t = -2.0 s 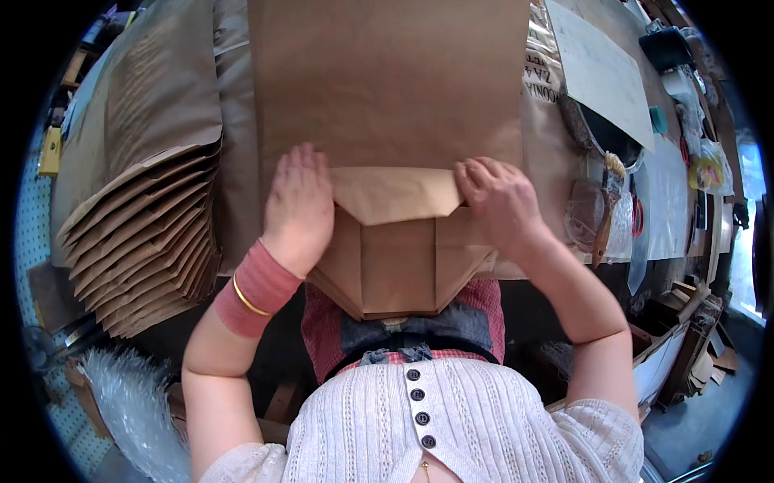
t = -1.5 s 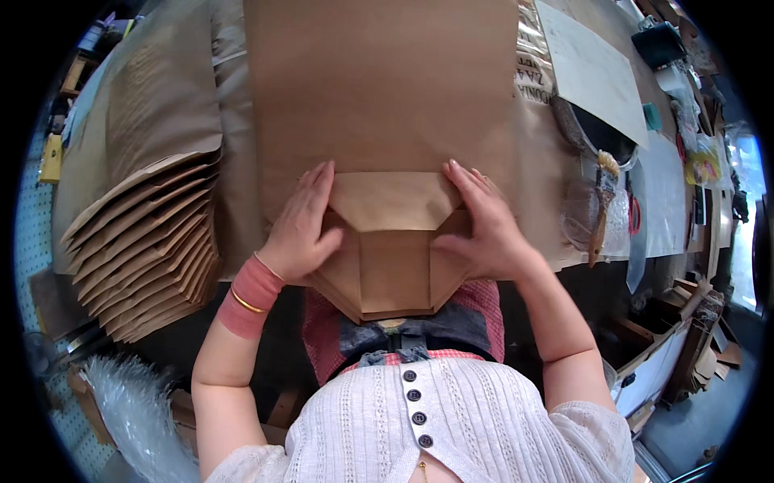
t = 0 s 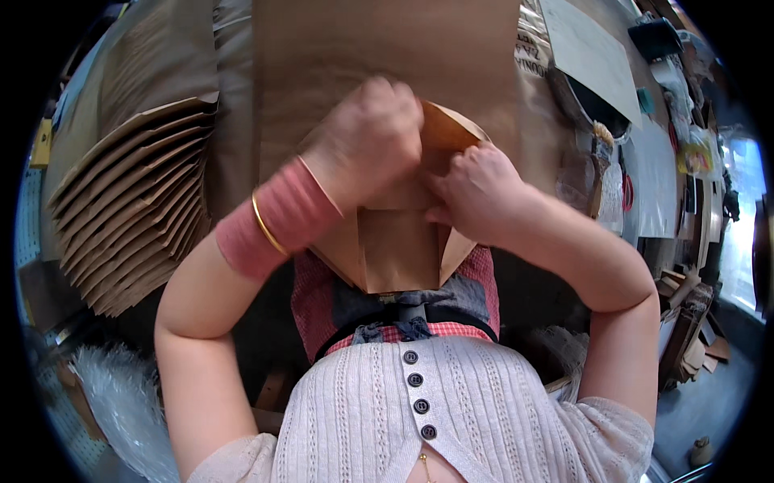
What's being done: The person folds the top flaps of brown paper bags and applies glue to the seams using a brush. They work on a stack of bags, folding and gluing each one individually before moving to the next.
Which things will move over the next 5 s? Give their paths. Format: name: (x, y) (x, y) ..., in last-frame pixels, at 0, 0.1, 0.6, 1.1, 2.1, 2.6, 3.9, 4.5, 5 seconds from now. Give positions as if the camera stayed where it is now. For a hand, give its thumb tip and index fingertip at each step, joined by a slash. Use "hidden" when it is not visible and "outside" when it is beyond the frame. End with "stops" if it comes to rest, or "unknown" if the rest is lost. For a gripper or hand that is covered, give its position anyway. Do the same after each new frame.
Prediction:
brown paper bag: (387, 121) (381, 120) (382, 119) (385, 111) (388, 80) (393, 77) (384, 112) stops
wooden-handled glue brush: (601, 167) (601, 167) (601, 167) (601, 167) (622, 111) (640, 122) (541, 159) (520, 128) (411, 167)
left hand: (391, 133)/(403, 123) (390, 202)/(392, 199) (313, 185)/(324, 152) (330, 195)/(335, 169) (330, 221)/(327, 164) (331, 227)/(326, 163) (352, 220)/(336, 166) (339, 182)/(333, 177) (348, 147)/(332, 142)
right hand: (444, 226)/(454, 191) (435, 205)/(433, 179) (482, 172)/(458, 136) (451, 160)/(459, 154) (608, 104)/(605, 103) (645, 121)/(641, 116) (540, 156)/(534, 151) (524, 133)/(517, 121) (389, 164)/(393, 167)

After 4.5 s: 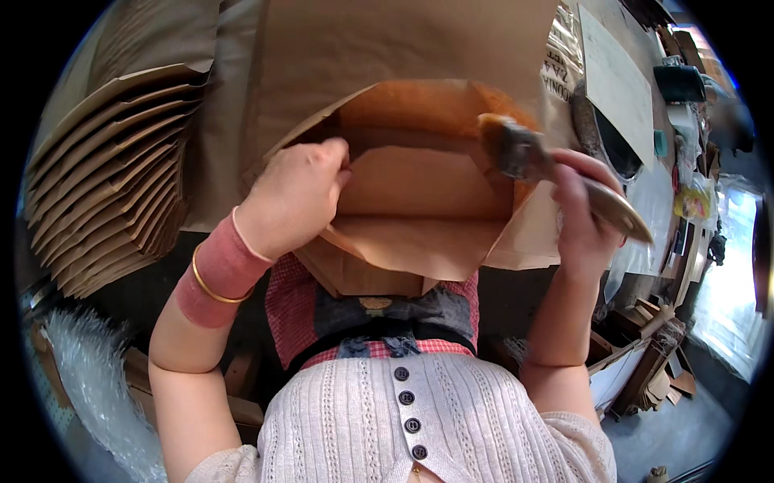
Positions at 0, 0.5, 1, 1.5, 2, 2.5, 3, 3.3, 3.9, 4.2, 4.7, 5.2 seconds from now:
brown paper bag: (399, 115) (399, 114) (403, 111) (395, 122) (392, 123) (403, 127) (394, 124) (392, 132) (396, 145) (406, 129) (408, 91) (400, 75)
wooden-handled glue brush: (556, 171) (429, 185) (560, 110) (474, 119) (449, 115) (465, 281) (376, 254) (395, 294) (473, 286) (444, 313) (500, 86) (395, 64)
left hand: (340, 181)/(334, 174) (354, 142)/(338, 133) (363, 138)/(366, 140) (322, 154)/(307, 106) (351, 170)/(361, 117) (353, 167)/(364, 115) (347, 141)/(365, 117) (354, 143)/(368, 119) (345, 140)/(361, 117) (350, 143)/(365, 119) (346, 153)/(363, 126) (348, 159)/(335, 137)
right hand: (555, 173)/(551, 159) (402, 174)/(404, 177) (584, 147)/(571, 121) (509, 131)/(487, 108) (490, 122)/(460, 106) (466, 299)/(456, 272) (381, 262)/(362, 244) (403, 305)/(382, 285) (470, 292)/(470, 273) (435, 322)/(432, 310) (487, 88)/(487, 85) (381, 71)/(398, 82)

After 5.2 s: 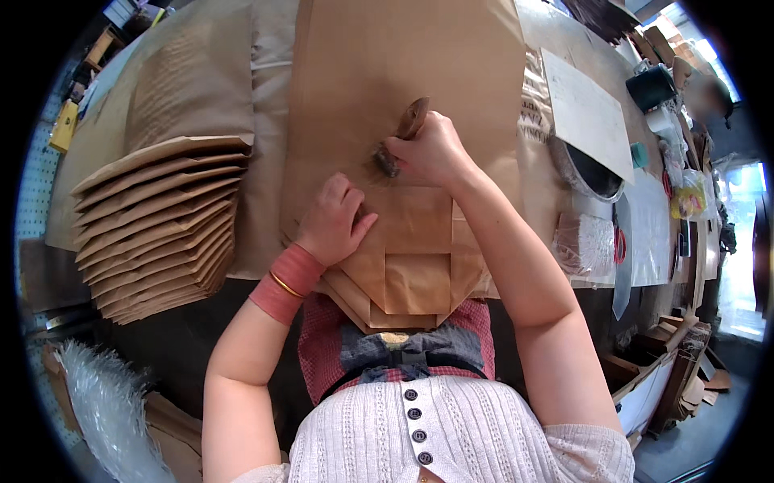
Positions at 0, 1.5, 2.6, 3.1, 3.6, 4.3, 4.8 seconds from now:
brown paper bag: (405, 145) (406, 160) (403, 161) (404, 152) (398, 144) (169, 64) (203, 82)
brown paper bag: (399, 321) (399, 321) (399, 321) (399, 321) (399, 321) (399, 321) (404, 148)
wooden-handled glue brush: (400, 138) (592, 223) stops
left hand: (369, 218)/(358, 200) (340, 244)/(365, 221) (367, 206)/(345, 212) (385, 256)/(394, 201) (383, 247)/(384, 202) (134, 146)/(144, 137) (237, 205)/(254, 183)
right hand: (390, 143)/(404, 151) (487, 249)/(464, 222) (455, 221)/(473, 228) (410, 263)/(415, 208) (472, 244)/(495, 205) (459, 257)/(454, 245) (495, 232)/(500, 209)

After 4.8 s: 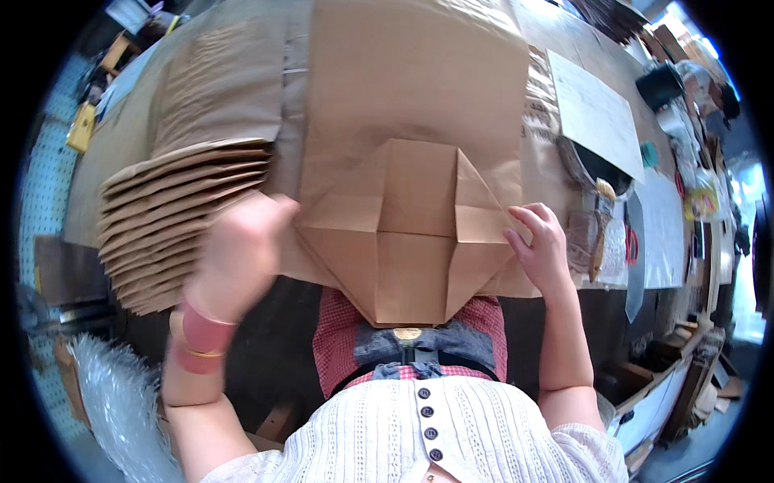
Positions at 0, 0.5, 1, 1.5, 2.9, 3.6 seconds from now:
brown paper bag: (416, 151) (418, 167) (419, 175) (421, 173) (415, 189) (417, 199)
left hand: (257, 202)/(273, 182) (335, 201)/(333, 197) (384, 264)/(375, 199) (379, 201)/(369, 164) (393, 168)/(400, 159) (399, 250)/(395, 247)
right hand: (506, 234)/(510, 211) (489, 218)/(487, 209) (419, 271)/(438, 208) (486, 206)/(483, 194) (393, 226)/(399, 224) (453, 255)/(445, 244)

